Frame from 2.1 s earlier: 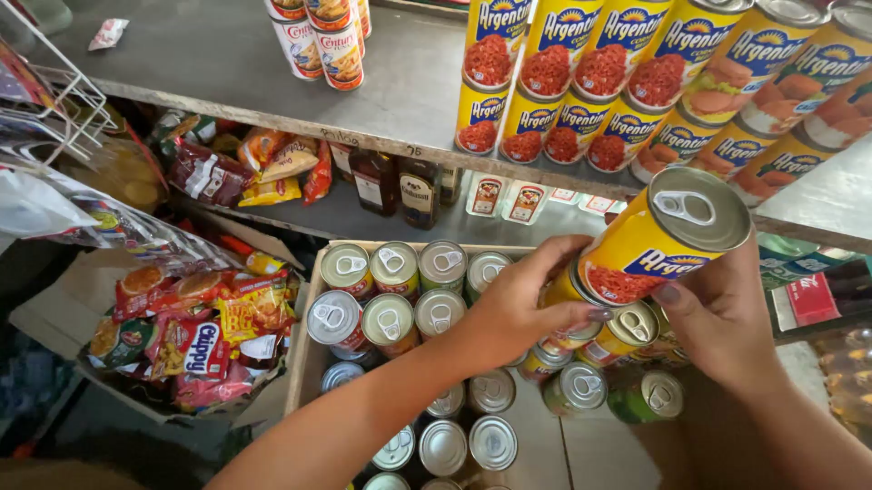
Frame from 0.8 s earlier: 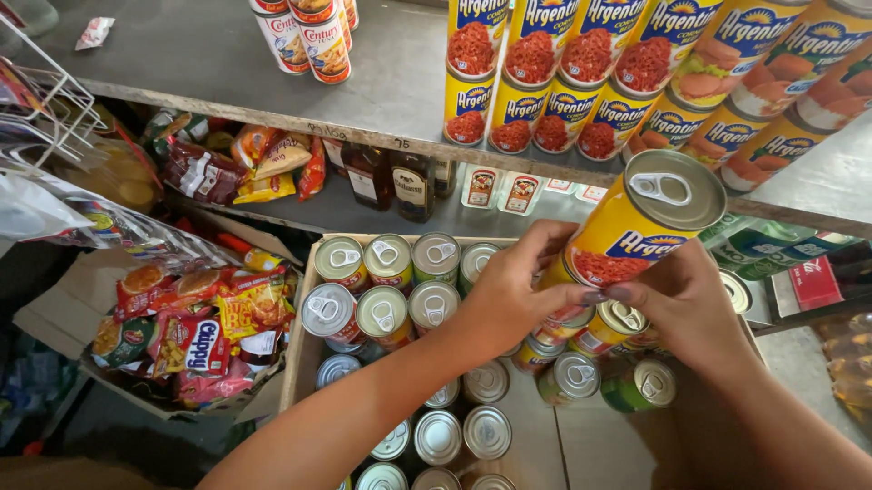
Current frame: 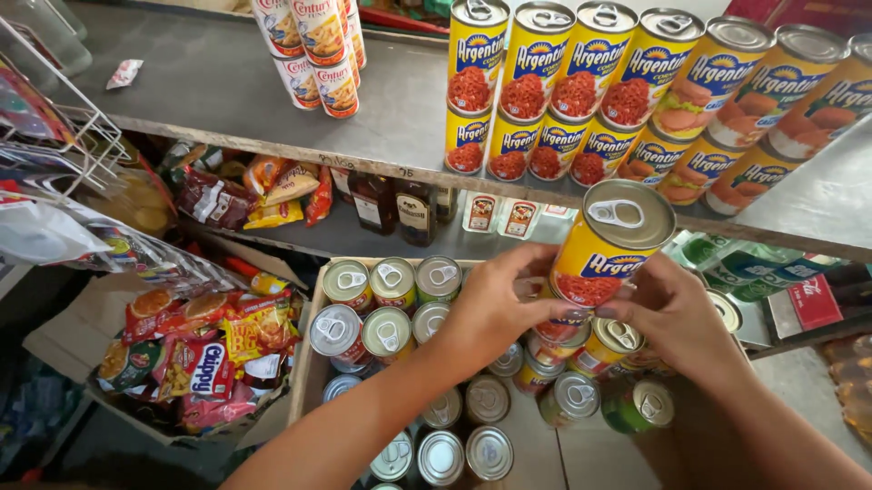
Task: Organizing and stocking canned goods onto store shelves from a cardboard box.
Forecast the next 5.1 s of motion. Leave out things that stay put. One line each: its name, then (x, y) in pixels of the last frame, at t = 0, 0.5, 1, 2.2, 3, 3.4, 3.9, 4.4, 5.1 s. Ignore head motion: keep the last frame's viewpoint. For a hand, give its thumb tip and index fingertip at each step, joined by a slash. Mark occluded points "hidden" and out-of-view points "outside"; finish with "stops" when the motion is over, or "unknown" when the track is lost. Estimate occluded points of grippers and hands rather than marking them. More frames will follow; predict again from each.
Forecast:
stack of two yellow Argentina corned beef cans: (594, 269) (585, 270) (581, 272) (408, 72) (413, 77) (417, 79) (429, 71) stops
stack of two orange-yellow Argentina meat loaf cans: (804, 129) (804, 129) (804, 129) (804, 129) (804, 129) (804, 129) (794, 131) (814, 132) outside
left hand: (569, 306)/(567, 256) (565, 304)/(560, 253) (572, 313)/(568, 253) (417, 100)/(409, 72) (418, 108)/(413, 78) (416, 113)/(418, 86) (424, 104)/(377, 40) (652, 121)/(672, 15) outside
right hand: (608, 307)/(608, 270) (600, 309)/(594, 266) (614, 285)/(593, 258) (617, 259)/(574, 261) (622, 260)/(581, 266) (797, 198)/(835, 189) (772, 164)/(817, 136) (779, 149)/(808, 135) outside

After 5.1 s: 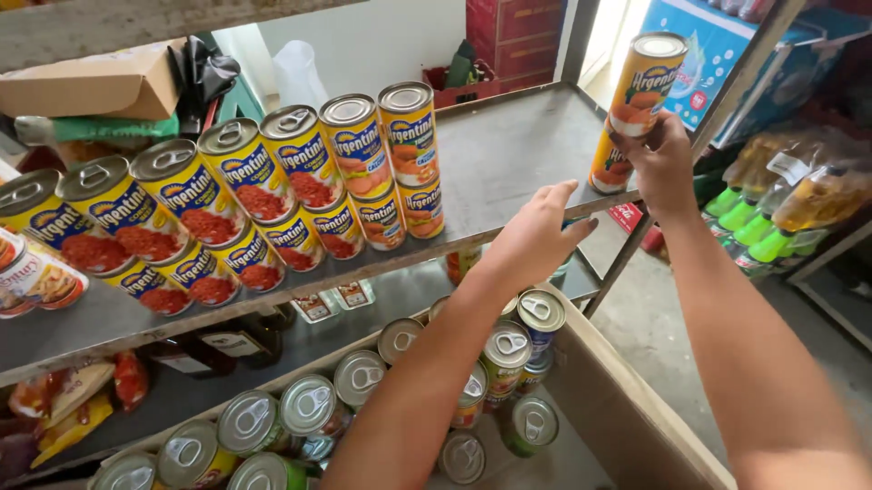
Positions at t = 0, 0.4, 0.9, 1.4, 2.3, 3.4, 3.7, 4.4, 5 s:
stack of two orange-yellow Argentina meat loaf cans: (414, 162) (414, 162) (414, 162) (426, 161) (556, 129) (591, 115) (592, 117) (592, 120) (603, 122)
left hand: (594, 221)/(570, 179) (577, 213)/(556, 173) (416, 205)/(397, 174) (449, 194)/(407, 172) (561, 152)/(545, 139) (600, 140)/(582, 122) (600, 142)/(581, 126) (603, 140)/(582, 126) (375, 194)/(365, 170)
right hand: (615, 132)/(635, 112) (613, 138)/(631, 121) (430, 185)/(451, 147) (430, 188)/(436, 160) (546, 171)/(564, 133) (565, 187)/(618, 147) (567, 183)/(612, 150) (571, 188)/(609, 156) (433, 207)/(449, 168)

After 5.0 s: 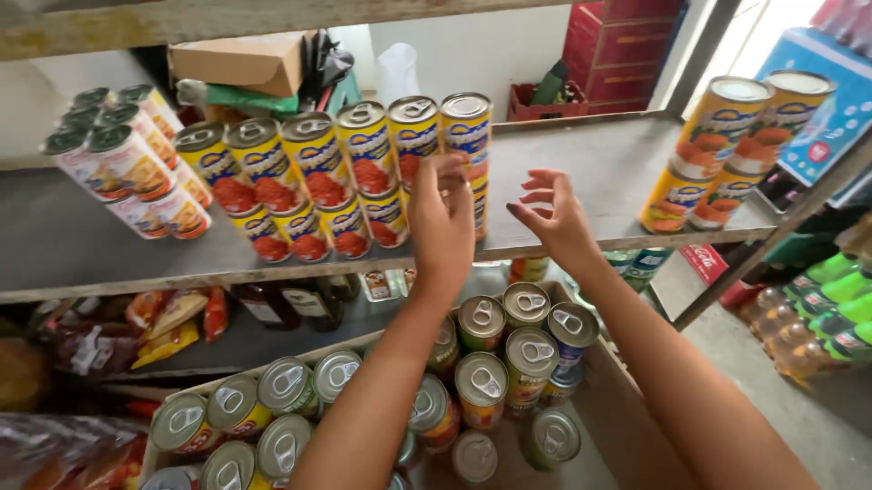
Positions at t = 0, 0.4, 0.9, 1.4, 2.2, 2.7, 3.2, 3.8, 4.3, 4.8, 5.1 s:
stack of two Argentina meat loaf cans with sandwich labels: (469, 161) (473, 167) (467, 168) (474, 167) (584, 142) (641, 145) (639, 150) (647, 147) (654, 146) stops
left hand: (463, 184)/(459, 160) (455, 206)/(448, 187) (455, 214)/(446, 185) (464, 213)/(447, 182) (589, 167)/(577, 143) (636, 171)/(632, 148) (636, 175)/(629, 150) (649, 174)/(633, 144) (653, 174)/(643, 147) (658, 173)/(642, 147) (660, 182)/(634, 145)
right hand: (511, 207)/(533, 173) (470, 205)/(486, 164) (471, 189)/(476, 163) (474, 213)/(478, 183) (566, 198)/(577, 159) (617, 206)/(640, 207) (612, 201)/(654, 195) (618, 198)/(637, 202) (626, 199)/(643, 196) (637, 196)/(654, 194) (625, 208)/(648, 212)

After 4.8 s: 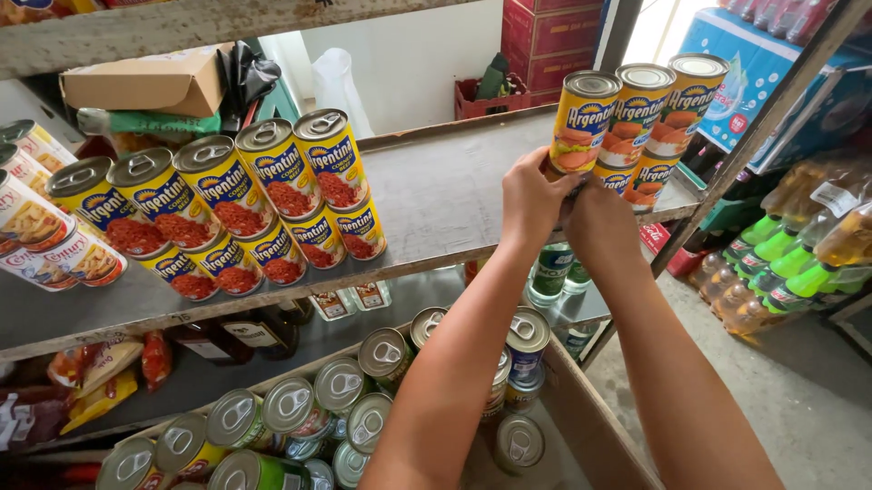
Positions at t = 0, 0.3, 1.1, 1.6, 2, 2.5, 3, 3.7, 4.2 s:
stack of two yellow Argentina corned beef cans: (343, 186) (343, 186) (343, 189) (350, 192) (357, 196) (389, 195) (465, 168) (523, 160) (515, 174)
left hand: (580, 174)/(563, 149) (583, 183)/(556, 148) (328, 252)/(311, 217) (349, 260)/(327, 224) (363, 247)/(323, 209) (409, 218)/(381, 194) (484, 188)/(460, 171) (536, 181)/(511, 163) (508, 194)/(473, 148)
right hand: (564, 198)/(581, 194) (555, 210)/(577, 212) (376, 236)/(383, 201) (373, 244)/(374, 210) (388, 248)/(385, 216) (413, 254)/(413, 219) (473, 229)/(478, 194) (532, 226)/(545, 231) (491, 231)/(521, 237)

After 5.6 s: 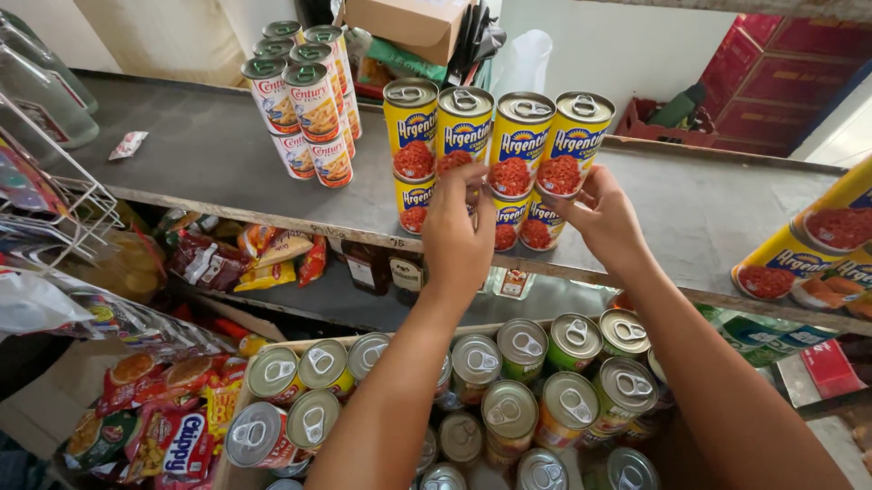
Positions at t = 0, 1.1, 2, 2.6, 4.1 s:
stack of two yellow Argentina corned beef cans: (560, 171) (708, 176) (745, 201) (731, 196) (751, 197)
left hand: (484, 194)/(480, 170) (633, 242)/(624, 195) (680, 259)/(680, 223) (730, 223)/(707, 184) (736, 223)/(732, 188)
right hand: (549, 199)/(563, 169) (683, 200)/(698, 178) (715, 229)/(722, 223) (695, 251)/(736, 267) (687, 254)/(705, 269)

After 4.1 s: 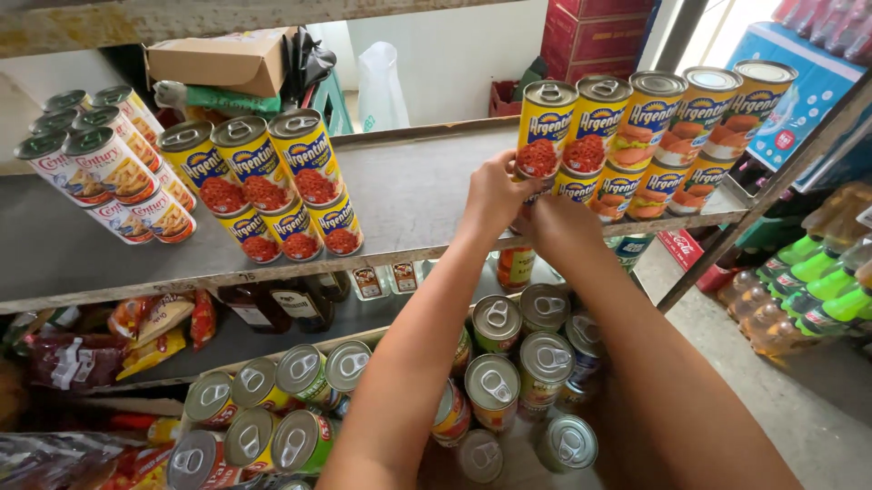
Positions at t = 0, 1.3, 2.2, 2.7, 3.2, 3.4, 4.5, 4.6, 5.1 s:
stack of two yellow Argentina corned beef cans: (316, 184) (332, 183) (407, 179) (440, 176) (473, 171) (479, 167) (492, 165) stops
left hand: (539, 181)/(529, 153) (326, 259)/(298, 216) (406, 233)/(384, 194) (446, 199)/(427, 174) (478, 191)/(460, 170) (486, 189)/(465, 168) (250, 137)/(215, 99) (149, 138)/(115, 113) (258, 214)/(231, 194)
right hand: (513, 218)/(533, 226) (342, 239)/(360, 203) (415, 236)/(417, 200) (438, 235)/(442, 195) (470, 234)/(497, 230) (463, 257)/(485, 246) (426, 241)/(437, 231) (404, 242)/(412, 228) (276, 221)/(293, 189)

